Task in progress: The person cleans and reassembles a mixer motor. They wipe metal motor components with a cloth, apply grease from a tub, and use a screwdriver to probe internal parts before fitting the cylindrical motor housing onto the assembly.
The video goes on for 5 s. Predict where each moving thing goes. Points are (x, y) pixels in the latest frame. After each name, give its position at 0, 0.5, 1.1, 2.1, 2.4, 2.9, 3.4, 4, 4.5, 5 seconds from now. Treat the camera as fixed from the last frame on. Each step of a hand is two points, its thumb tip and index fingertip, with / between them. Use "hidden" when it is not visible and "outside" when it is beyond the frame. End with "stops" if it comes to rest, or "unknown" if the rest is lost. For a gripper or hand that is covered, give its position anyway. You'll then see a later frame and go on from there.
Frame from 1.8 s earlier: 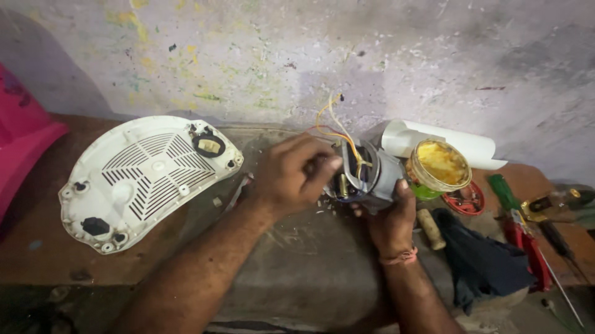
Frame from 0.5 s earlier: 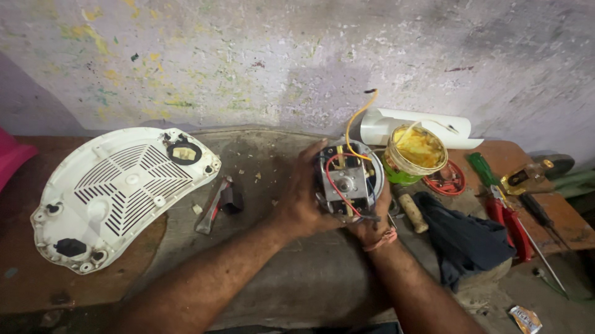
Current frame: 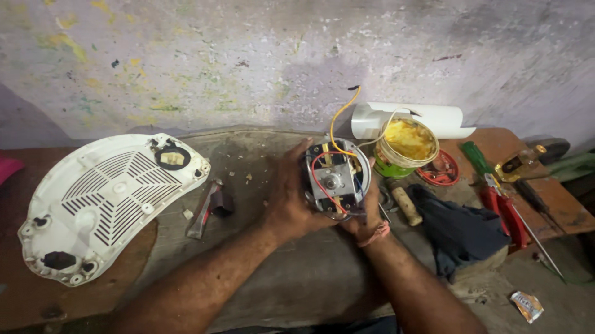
silver mixer motor with wires: (336, 177) (336, 178) (338, 181) (342, 177) (344, 178) (334, 177) (327, 167) (320, 166) (318, 167) (323, 169)
left hand: (345, 216)/(307, 143) (345, 217)/(308, 143) (344, 218)/(312, 147) (344, 217)/(312, 145) (336, 219)/(303, 137) (332, 211)/(311, 145) (326, 193)/(295, 139) (315, 190)/(291, 141) (316, 192)/(290, 140) (315, 189)/(295, 141)
right hand: (372, 158)/(335, 152) (371, 158)/(333, 153) (369, 161)/(335, 158) (350, 165)/(324, 159) (351, 169)/(326, 162) (346, 174)/(323, 163) (354, 181)/(349, 163) (318, 199)/(335, 167) (314, 202)/(335, 177) (317, 202)/(337, 173)

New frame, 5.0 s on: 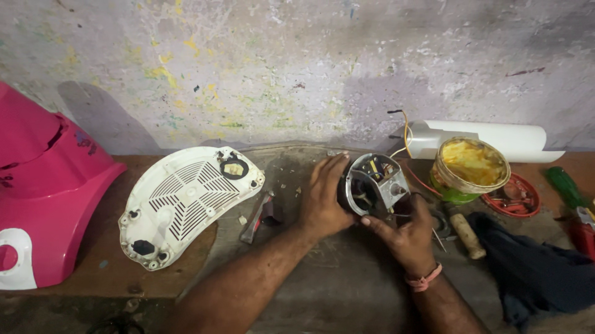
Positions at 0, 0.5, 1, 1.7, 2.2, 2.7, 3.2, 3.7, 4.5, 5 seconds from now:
silver mixer motor with wires: (372, 186) (374, 185) (376, 185) (376, 184) (372, 181) (355, 171) (347, 171) (346, 169) stops
left hand: (363, 205)/(344, 157) (356, 209)/(349, 159) (360, 207)/(355, 168) (361, 207)/(351, 167) (364, 205)/(345, 157) (355, 197)/(329, 151) (355, 200)/(324, 149) (355, 200)/(323, 147) (353, 195)/(325, 146) (337, 187)/(324, 145)
right hand: (365, 218)/(387, 190) (368, 216)/(382, 184) (370, 214)/(383, 181) (371, 212)/(385, 180) (372, 207)/(385, 193) (361, 222)/(374, 204) (403, 178)/(392, 126) (365, 182)/(365, 139) (354, 149)/(382, 156) (387, 157)/(372, 133)

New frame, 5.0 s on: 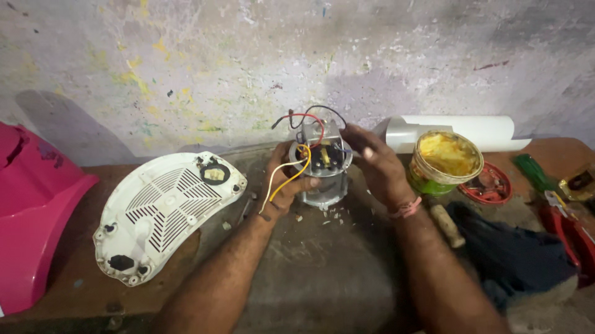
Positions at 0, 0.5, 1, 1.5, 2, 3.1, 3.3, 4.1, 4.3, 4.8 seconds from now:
left hand: (318, 183)/(304, 142) (321, 185)/(306, 145) (322, 188)/(308, 144) (312, 168)/(301, 131) (317, 180)/(303, 133) (324, 172)/(311, 133) (327, 172)/(312, 135) (328, 174)/(312, 136) (328, 174)/(315, 137) (320, 164)/(316, 140)
right hand: (365, 151)/(350, 129) (332, 194)/(339, 136) (326, 193)/(343, 137) (327, 189)/(350, 133) (324, 193)/(347, 135) (328, 184)/(352, 134) (328, 185)/(352, 135) (326, 187)/(358, 138) (327, 185)/(357, 141) (336, 182)/(349, 135)

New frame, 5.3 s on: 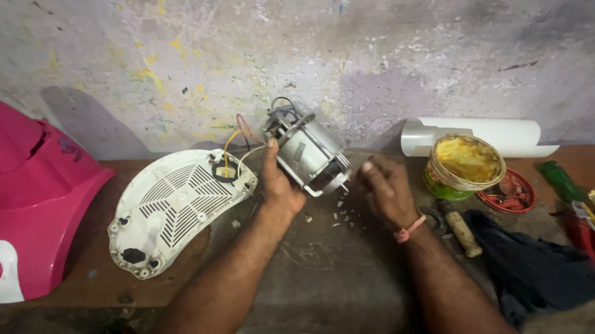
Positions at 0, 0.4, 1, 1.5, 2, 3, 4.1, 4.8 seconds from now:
silver mixer motor with wires: (307, 152) (299, 148) (304, 151) (296, 146) (285, 143) (313, 156) (297, 151) (293, 149)
red-handled pliers: (582, 232) (582, 232) (582, 232) (582, 232) (568, 230) (554, 243) (340, 211) (334, 200)
left hand: (271, 142)/(295, 134) (259, 141)/(286, 129) (266, 141)/(294, 128) (259, 138)/(288, 123) (241, 136)/(277, 119) (270, 139)/(303, 132) (251, 136)/(292, 125) (248, 136)/(291, 124)
right hand: (363, 163)/(356, 168) (331, 180)/(329, 174) (509, 158)/(500, 157) (532, 234)/(541, 238) (565, 228)/(580, 223) (572, 254)/(587, 239) (368, 202)/(369, 178) (360, 201)/(355, 176)

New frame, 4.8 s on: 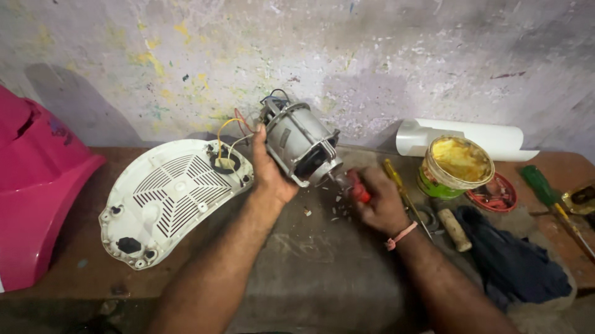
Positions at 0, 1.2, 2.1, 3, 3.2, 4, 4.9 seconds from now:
red-handled pliers: (354, 186) (351, 191) (348, 196) (356, 190) (388, 171) (371, 175) (355, 182)
right hand: (362, 194)/(359, 170) (354, 202)/(347, 184) (355, 199)/(351, 182) (358, 192)/(356, 177) (371, 178)/(372, 164) (363, 185)/(359, 171) (361, 177)/(357, 173)

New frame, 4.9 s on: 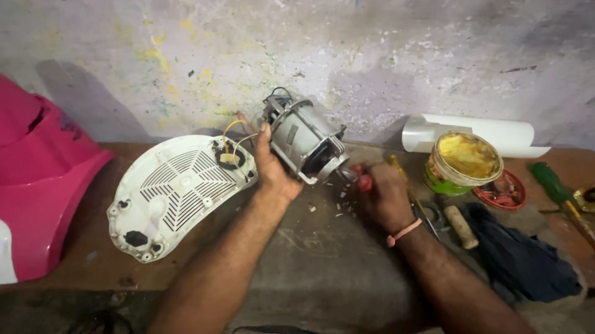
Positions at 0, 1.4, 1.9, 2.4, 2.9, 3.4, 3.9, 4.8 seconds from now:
silver mixer motor with wires: (305, 139) (305, 138) (296, 134) (300, 135) (328, 152) (347, 162) (343, 161) (338, 156)
red-handled pliers: (360, 179) (352, 184) (396, 161) (383, 177) (423, 203) stops
left hand: (263, 123)/(296, 112) (263, 125)/(297, 114) (253, 123)/(285, 111) (259, 124)/(285, 114) (296, 139)/(314, 129) (329, 154)/(331, 135) (324, 149)/(324, 133) (320, 148)/(322, 133)
right hand: (366, 174)/(362, 170) (353, 193)/(351, 178) (389, 168)/(393, 154) (376, 187)/(399, 161) (356, 197)/(366, 142) (360, 199)/(365, 150) (356, 191)/(370, 149) (355, 189)/(355, 158)

